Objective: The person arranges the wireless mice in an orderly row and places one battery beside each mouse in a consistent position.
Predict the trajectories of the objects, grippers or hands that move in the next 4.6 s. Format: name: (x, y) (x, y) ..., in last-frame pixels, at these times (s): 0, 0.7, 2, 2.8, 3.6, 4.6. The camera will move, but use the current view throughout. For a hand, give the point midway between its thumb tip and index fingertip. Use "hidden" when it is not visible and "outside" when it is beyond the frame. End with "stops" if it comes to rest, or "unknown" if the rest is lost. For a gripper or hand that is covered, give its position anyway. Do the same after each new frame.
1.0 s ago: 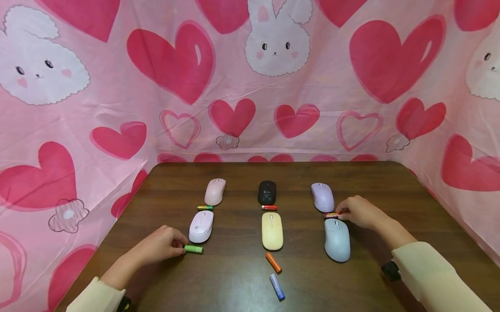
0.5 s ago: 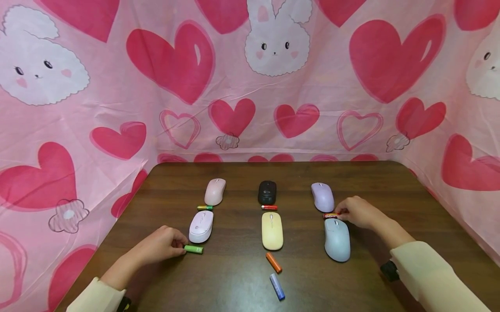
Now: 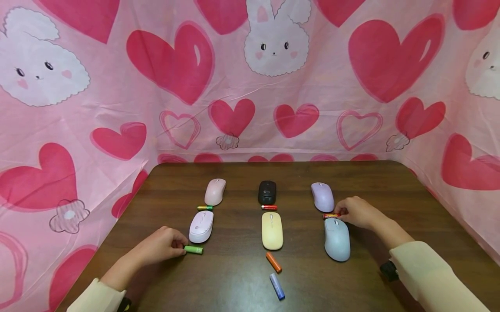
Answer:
left hand: (185, 254) (185, 254) (185, 255) (185, 253) (188, 243) (212, 240)
right hand: (339, 220) (339, 220) (339, 221) (344, 220) (342, 222) (321, 243)

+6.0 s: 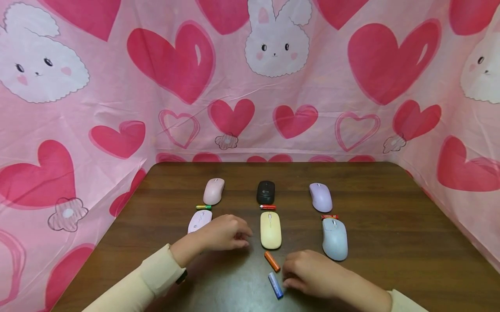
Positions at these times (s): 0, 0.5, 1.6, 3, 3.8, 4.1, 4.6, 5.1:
light blue battery: (276, 285) (276, 285) (275, 284) (281, 279) (298, 269) (307, 267) (317, 266) (328, 266)
left hand: (250, 243) (262, 254) (263, 261) stops
right hand: (286, 289) (281, 297) (281, 303) (291, 290) (309, 278) (317, 276) (328, 277) (340, 277)

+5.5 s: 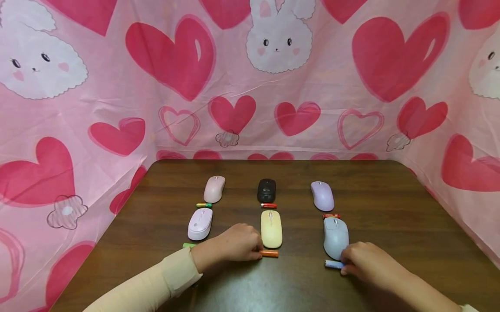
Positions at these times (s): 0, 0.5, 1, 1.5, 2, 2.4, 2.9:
right hand: (347, 278) (351, 277) (351, 276) (351, 276) (351, 276) (352, 275) (352, 268)

